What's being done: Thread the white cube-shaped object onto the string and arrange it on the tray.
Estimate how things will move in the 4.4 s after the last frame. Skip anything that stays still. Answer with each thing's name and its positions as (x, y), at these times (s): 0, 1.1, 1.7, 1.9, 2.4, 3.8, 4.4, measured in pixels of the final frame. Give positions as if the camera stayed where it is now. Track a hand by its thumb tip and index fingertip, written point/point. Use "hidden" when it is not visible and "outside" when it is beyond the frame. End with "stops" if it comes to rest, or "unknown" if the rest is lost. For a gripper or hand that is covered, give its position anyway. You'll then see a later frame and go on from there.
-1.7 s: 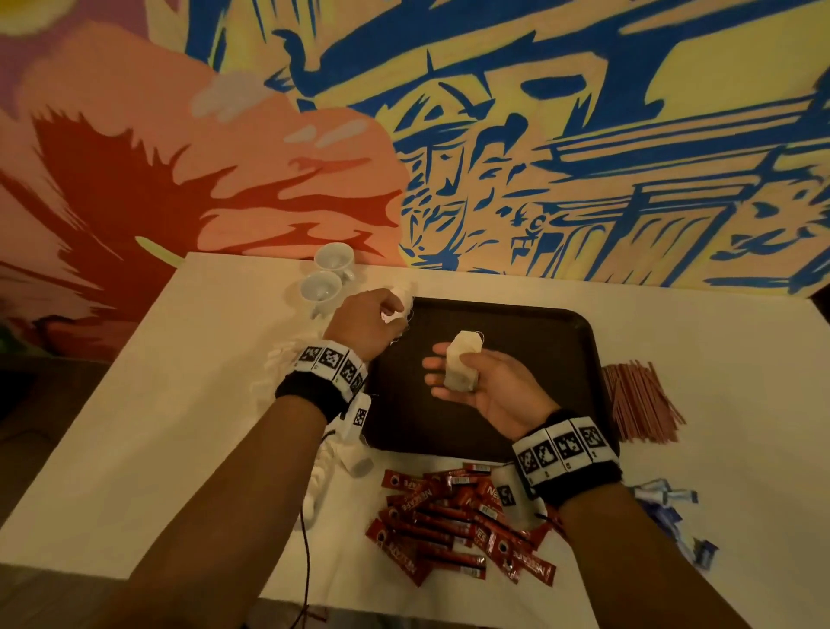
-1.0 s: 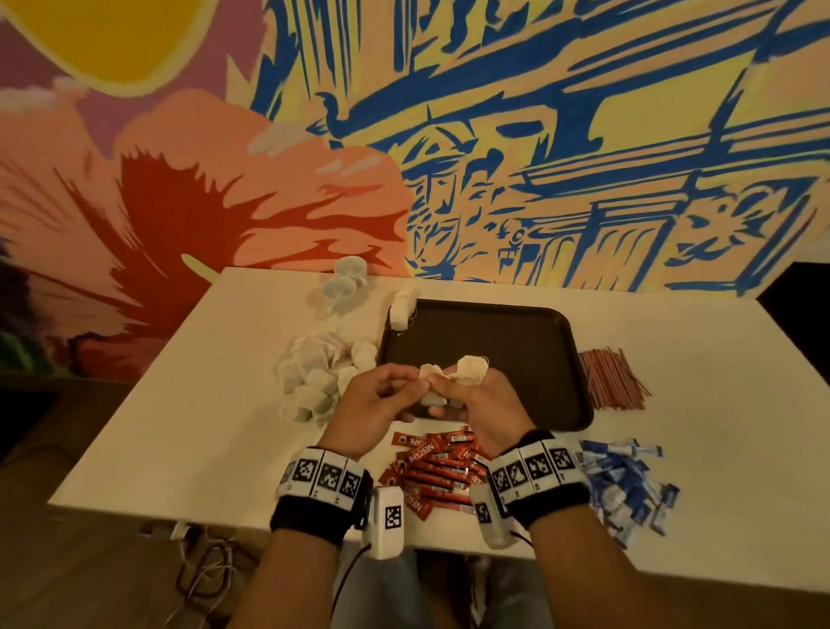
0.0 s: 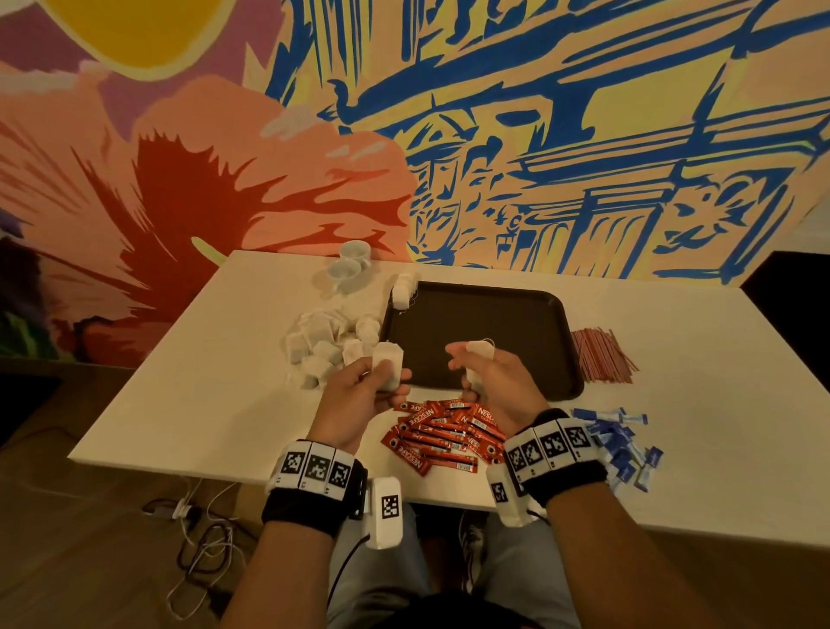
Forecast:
white tea bag: (386, 364) (414, 388) (380, 297) (382, 284) (404, 294) (401, 303) (401, 303)
white tea bag: hidden hidden hidden hidden hidden (446, 293) (443, 341)
white tea bag: (479, 359) (451, 370) (479, 326) (475, 309) (474, 308) (464, 277) (474, 334)
left hand: (387, 364)/(400, 369) (422, 396)/(425, 403) (391, 297)/(391, 300) (385, 284)/(386, 285) (405, 292)/(403, 292) (400, 198)/(394, 208) (432, 349)/(433, 333)
right hand: (455, 349)/(448, 349) (417, 371)/(414, 378) (469, 314)/(456, 318) (459, 298)/(453, 306) (465, 306)/(456, 305) (454, 276)/(439, 281) (447, 334)/(442, 331)

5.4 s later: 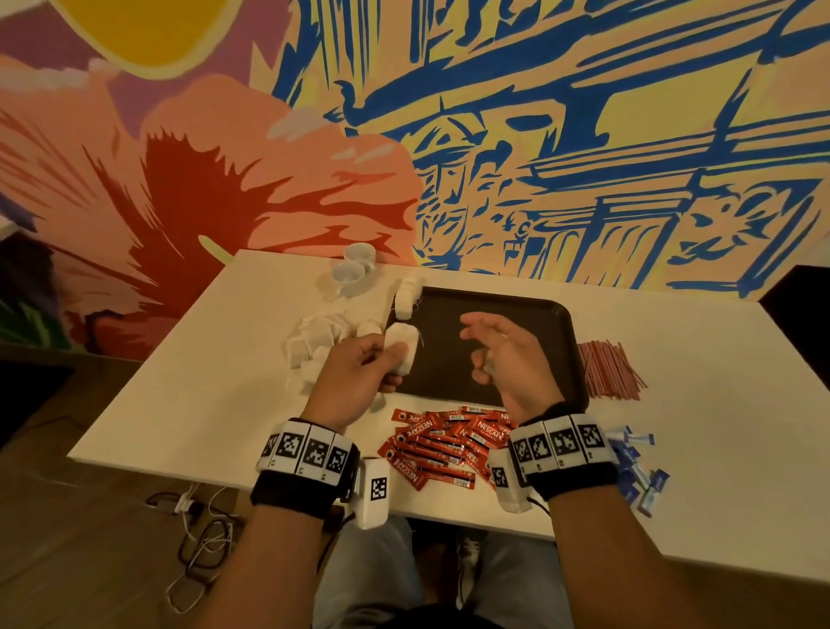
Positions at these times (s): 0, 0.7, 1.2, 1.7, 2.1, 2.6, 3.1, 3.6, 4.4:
white tea bag: (401, 346) (422, 366) (380, 335) (387, 288) (401, 307) stops
white tea bag: (489, 364) hidden hidden (483, 350) (475, 333) (470, 341) (470, 342) (468, 340) (462, 353)
left hand: (401, 345)/(405, 356) (431, 375)/(434, 376) (390, 335)/(394, 336) (377, 275)/(383, 284) (400, 300)/(402, 303) (399, 291)/(399, 283) (405, 319)/(401, 309) (401, 315)/(402, 305) (423, 327)/(424, 320)
right hand: (472, 331)/(461, 319) (427, 355)/(424, 354) (479, 347)/(469, 333) (476, 327)/(465, 320) (463, 322)/(455, 326) (461, 331)/(450, 334) (461, 332)/(449, 334) (459, 331)/(448, 332) (453, 342)/(438, 346)

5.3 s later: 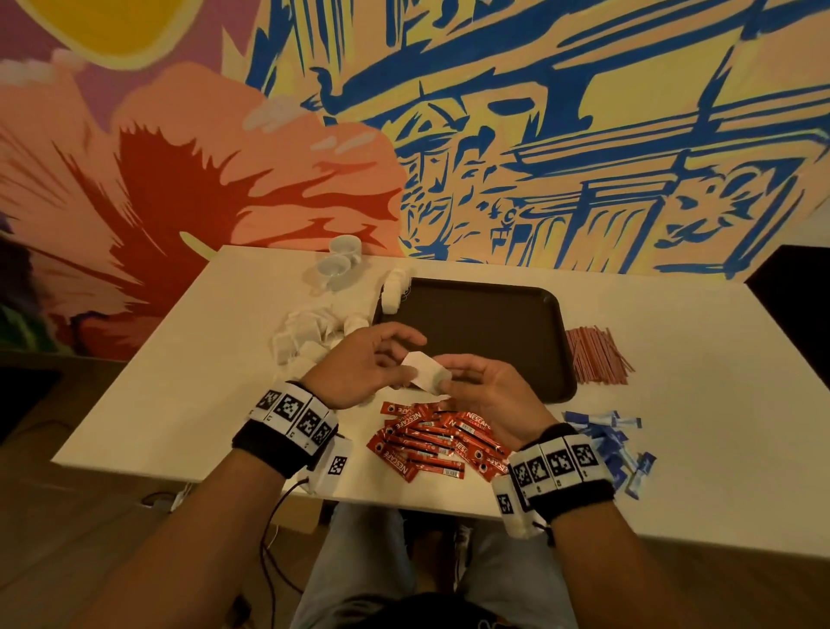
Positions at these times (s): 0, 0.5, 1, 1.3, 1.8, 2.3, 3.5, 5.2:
white tea bag: (425, 372) (431, 382) hidden hidden hidden (390, 308) stops
left hand: (417, 374)/(424, 346) (426, 372)/(433, 370) unknown
right hand: (443, 386)/(433, 366) (442, 389)/(438, 382) unknown

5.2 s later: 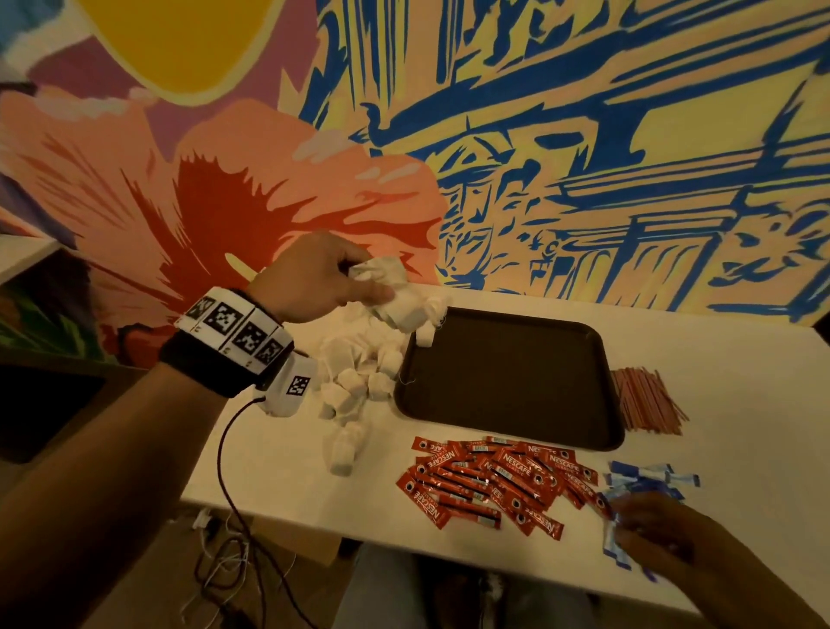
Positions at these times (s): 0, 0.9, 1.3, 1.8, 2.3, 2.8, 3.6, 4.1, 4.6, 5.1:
bunch of white tea bags: hidden (435, 352) (481, 380) (478, 392) (477, 382) (506, 365) (498, 371) (539, 370) (535, 373) (500, 383)
white tea bag: hidden hidden hidden hidden hidden hidden (472, 377) (416, 355) (393, 351) (446, 368)

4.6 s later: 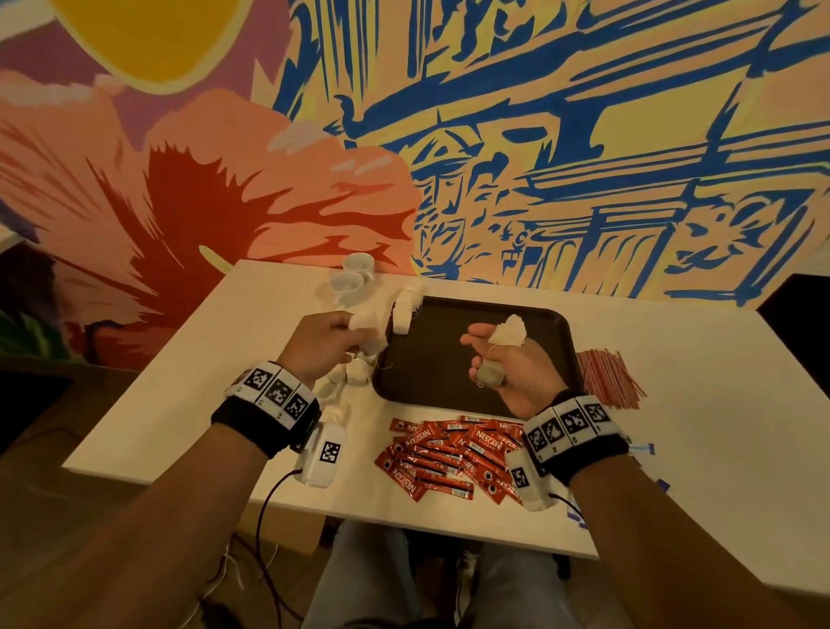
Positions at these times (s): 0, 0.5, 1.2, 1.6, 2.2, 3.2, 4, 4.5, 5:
bunch of white tea bags: (501, 349) (467, 357) (466, 373) (461, 368) (481, 336) (429, 321) (429, 312) (430, 307) (430, 302)
white tea bag: (367, 332) (417, 344) (425, 366) (420, 356) (381, 279) (399, 329) stops
left hand: (376, 335)/(370, 335) (414, 328)/(416, 337) (404, 355)/(410, 343) (406, 342)/(412, 337) (371, 268)/(377, 268) (386, 306)/(393, 307) (392, 312)/(387, 308) (395, 315)/(395, 308) (394, 309)/(389, 301)
right hand: (474, 346)/(468, 331) (431, 354)/(427, 349) (429, 364)/(425, 366) (427, 359)/(428, 365) (466, 318)/(452, 326) (422, 321)/(419, 324) (426, 310)/(426, 317) unknown

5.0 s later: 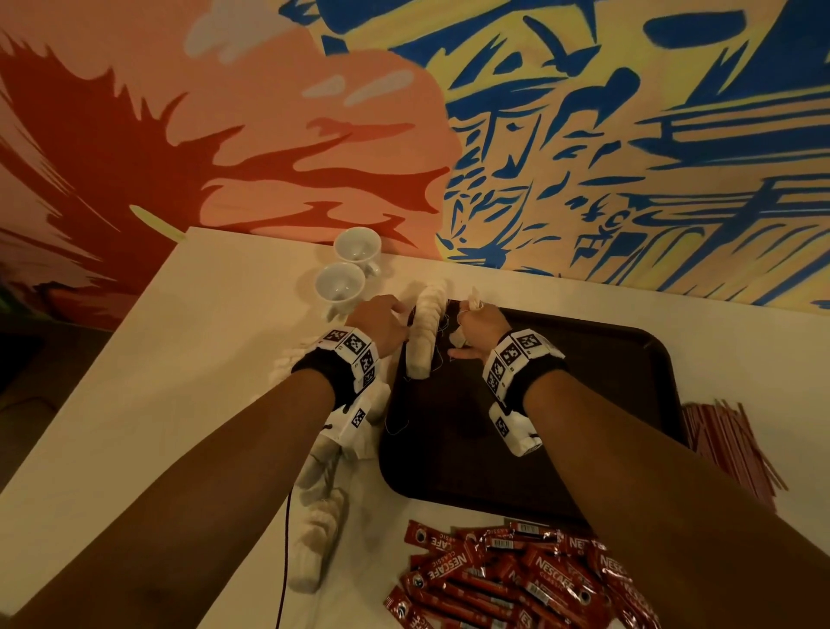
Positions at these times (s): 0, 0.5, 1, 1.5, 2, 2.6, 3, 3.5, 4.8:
bunch of white tea bags: (466, 319) (500, 355) (566, 565) outside outside outside outside (739, 599) (588, 492)
white tea bag: hidden hidden (524, 582) outside outside outside outside (372, 524) (419, 371)
left hand: (411, 332)/(403, 313) (420, 335)/(418, 317) (427, 572)/(438, 545) outside outside outside outside (402, 522)/(351, 517) (415, 358)/(418, 343)
right hand: (455, 319)/(454, 315) (494, 327)/(459, 326) (525, 552)/(500, 530) outside outside outside outside (713, 537)/(662, 586) (549, 454)/(550, 480)

